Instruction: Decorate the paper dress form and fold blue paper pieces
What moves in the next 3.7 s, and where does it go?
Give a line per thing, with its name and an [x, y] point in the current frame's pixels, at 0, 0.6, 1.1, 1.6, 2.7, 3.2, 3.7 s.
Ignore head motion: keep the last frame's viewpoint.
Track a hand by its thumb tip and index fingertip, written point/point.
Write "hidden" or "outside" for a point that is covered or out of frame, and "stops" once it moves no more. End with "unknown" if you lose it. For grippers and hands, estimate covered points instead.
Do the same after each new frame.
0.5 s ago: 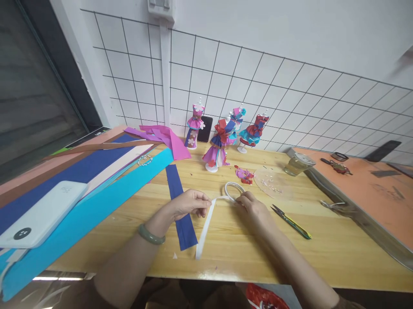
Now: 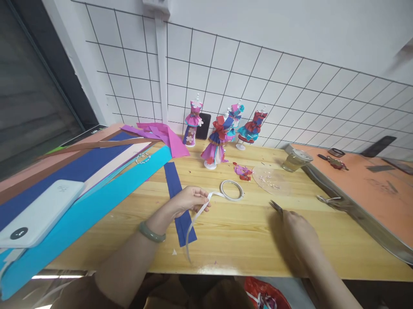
white tape backing strip: [191, 226] [189, 228] [190, 235] [197, 228] outside hidden hidden
yellow and black thread snips: [281, 212] [230, 214] [224, 210] [270, 208] [276, 219] stops
left hand: [211, 201]/[210, 199] [211, 204]/[214, 196] [213, 208]/[210, 189] [210, 199]/[209, 184] [204, 188]/[203, 180] [194, 180]/[192, 174] [177, 182]/[179, 173]
right hand: [288, 219]/[284, 221] [229, 206]/[224, 217] [221, 202]/[219, 215] [268, 209]/[269, 210] outside unknown

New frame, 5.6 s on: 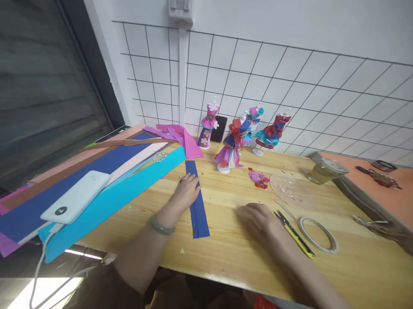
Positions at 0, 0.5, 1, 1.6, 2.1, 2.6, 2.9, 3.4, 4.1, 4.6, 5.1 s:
dark blue paper strip: [197, 203] [196, 201] [198, 202] [203, 197] [202, 194] [203, 191] [203, 185] [205, 179] stops
left hand: [199, 187]/[201, 179] [202, 184]/[205, 178] [200, 182]/[204, 175] [205, 191]/[209, 183] [203, 187]/[207, 182] [206, 189]/[210, 184] [211, 189]/[212, 192] [212, 196]/[216, 192] [214, 191]/[211, 202] [212, 201]/[204, 207] unknown
right hand: [251, 223]/[244, 211] [207, 223]/[203, 222] unknown

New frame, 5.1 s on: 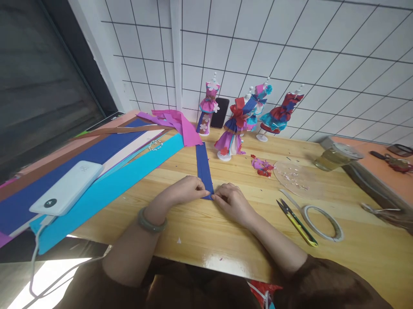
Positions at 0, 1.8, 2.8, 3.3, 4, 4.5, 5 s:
right hand: [214, 196]/[216, 202] [215, 201]/[214, 204] [214, 201]/[215, 204] [214, 202]/[218, 206] [214, 202]/[218, 205] [219, 199]/[216, 198] [216, 207]/[210, 208]

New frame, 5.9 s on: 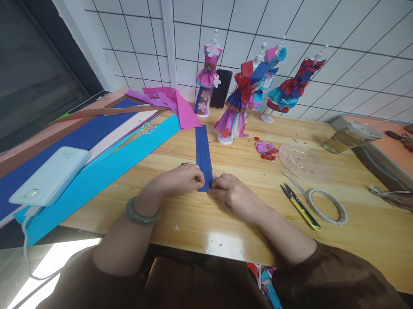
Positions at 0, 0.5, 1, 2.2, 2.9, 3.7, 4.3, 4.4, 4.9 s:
right hand: [214, 194]/[209, 196] [215, 194]/[208, 194] [213, 193]/[210, 194] [220, 182]/[216, 182] [221, 177]/[216, 176] [221, 174]/[220, 170] [224, 173]/[222, 168] stops

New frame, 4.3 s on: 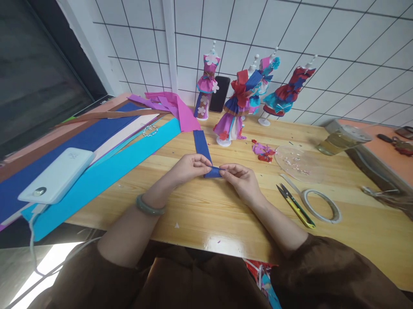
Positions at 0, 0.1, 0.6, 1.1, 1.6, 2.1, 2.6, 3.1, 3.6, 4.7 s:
left hand: [212, 169]/[211, 167] [211, 169]/[211, 167] [210, 168]/[211, 167] [214, 171]/[210, 169] [214, 171]/[212, 166] [216, 173]/[217, 174] [215, 172]/[218, 174] [213, 168]/[215, 171] [212, 167]/[213, 164] [213, 169]/[213, 167]

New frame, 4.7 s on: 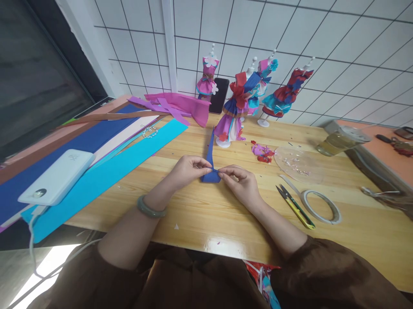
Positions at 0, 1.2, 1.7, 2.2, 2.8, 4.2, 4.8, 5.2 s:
left hand: [212, 170]/[212, 168] [215, 175]/[216, 175] [212, 172]/[215, 168] [211, 171]/[213, 168] [211, 171]/[215, 170] [212, 175]/[214, 179] [210, 172]/[214, 168] [210, 172]/[215, 170]

